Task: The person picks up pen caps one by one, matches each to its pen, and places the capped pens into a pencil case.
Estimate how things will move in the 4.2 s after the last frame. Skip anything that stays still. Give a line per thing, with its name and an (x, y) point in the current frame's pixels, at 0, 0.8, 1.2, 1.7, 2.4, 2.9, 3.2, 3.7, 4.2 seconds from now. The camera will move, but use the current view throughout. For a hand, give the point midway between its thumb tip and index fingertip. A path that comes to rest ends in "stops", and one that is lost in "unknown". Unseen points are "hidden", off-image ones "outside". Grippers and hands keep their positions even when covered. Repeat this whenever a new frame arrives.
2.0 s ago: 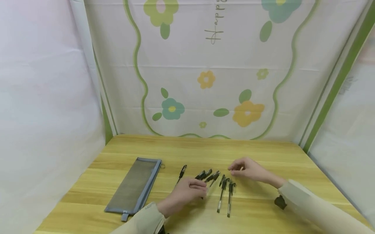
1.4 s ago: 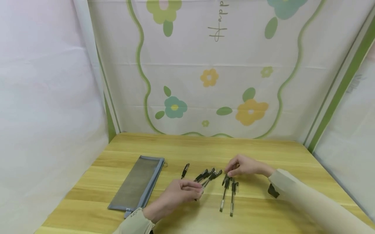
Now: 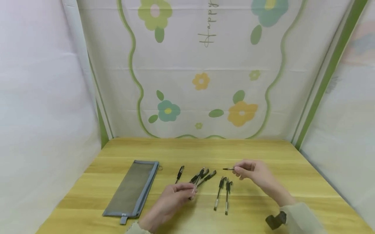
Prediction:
clear pen with black grip: (197, 183) (199, 183) (205, 190) (209, 193) (209, 189) stops
pen cap with black clip: (230, 169) (228, 176) (229, 179) (223, 184) stops
left hand: (195, 191) (193, 195) (197, 201) (199, 204) (196, 196) (193, 191) (193, 192) stops
right hand: (235, 170) (234, 177) (232, 178) (227, 182) stops

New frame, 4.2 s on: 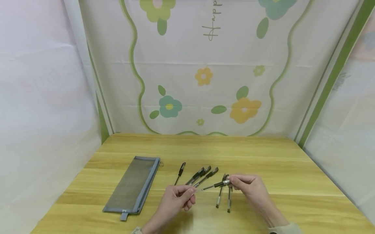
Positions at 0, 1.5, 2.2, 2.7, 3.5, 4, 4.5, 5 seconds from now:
pen cap with black clip: (226, 183) (228, 175) (223, 171) (222, 172) (221, 174) stops
left hand: (196, 192) (203, 194) stops
right hand: (229, 181) (232, 173) (227, 168) (225, 171) stops

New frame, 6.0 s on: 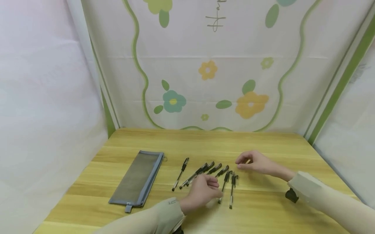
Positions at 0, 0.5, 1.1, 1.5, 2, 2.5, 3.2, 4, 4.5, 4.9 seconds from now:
clear pen with black grip: (223, 187) (223, 186) (221, 186) (218, 186) (211, 185) (210, 187) (211, 186) (208, 182) (200, 179) (204, 183)
pen cap with black clip: (230, 175) (230, 175) (230, 175) (230, 175) (231, 177) (230, 176) (231, 177) (236, 166) (246, 165) (237, 170)
left hand: (222, 191) (220, 195) (215, 194) (216, 191) (207, 192) (206, 194) (206, 194) (203, 191) (195, 188) (197, 194)
right hand: (238, 167) (238, 169) (239, 170) (239, 170) (234, 174) (233, 176) (234, 178) (239, 170) (252, 167) (242, 173)

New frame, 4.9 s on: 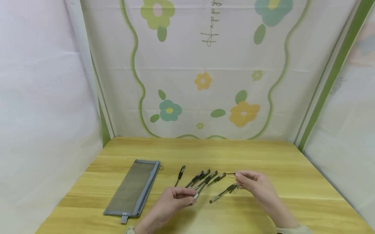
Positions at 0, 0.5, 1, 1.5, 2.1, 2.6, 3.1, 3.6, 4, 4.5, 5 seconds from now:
clear pen with black grip: (201, 189) (208, 195) (209, 196) (209, 196) (207, 190) stops
pen cap with black clip: (232, 175) (227, 179) (228, 179) (224, 185) (225, 182) (223, 184) stops
left hand: (194, 199) (199, 205) (199, 207) (198, 205) (194, 195) (192, 196) (191, 195) (192, 196) (193, 198) stops
right hand: (237, 177) (230, 181) (231, 180) (228, 185) (228, 185) (227, 186) stops

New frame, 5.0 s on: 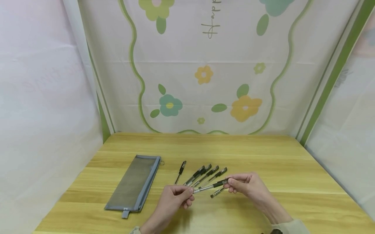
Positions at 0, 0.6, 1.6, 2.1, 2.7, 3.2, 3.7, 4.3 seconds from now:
clear pen with black grip: (209, 187) (218, 185) (220, 180) stops
clear pen with black grip: (223, 190) (223, 190) (223, 190) (223, 190) (223, 190) (224, 187) (224, 187) (219, 182)
pen cap with black clip: (225, 181) (232, 175) (231, 171) stops
left hand: (195, 194) (207, 196) (210, 192) (210, 191) (213, 191) (216, 194) (216, 194) (212, 190)
right hand: (228, 184) (236, 176) (235, 173) (234, 172) (243, 166) (246, 174) (247, 175) (246, 177)

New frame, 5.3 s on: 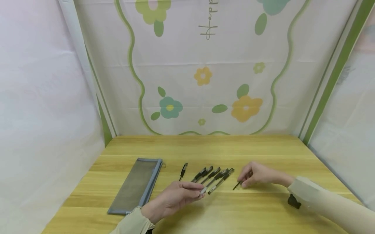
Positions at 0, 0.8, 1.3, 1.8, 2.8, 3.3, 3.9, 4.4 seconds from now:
clear pen with black grip: (209, 184) (206, 185) (203, 181) (210, 192) (211, 193) (210, 190) (205, 190) (206, 190)
pen cap with black clip: (238, 185) (238, 181) (242, 165) (237, 171) (228, 182) (227, 181) (223, 185) (224, 185)
left hand: (202, 192) (200, 195) (195, 191) (197, 202) (197, 201) (197, 201) (190, 194) (192, 196)
right hand: (242, 186) (243, 185) (246, 171) (242, 176) (232, 182) (231, 182) (229, 188) (229, 188)

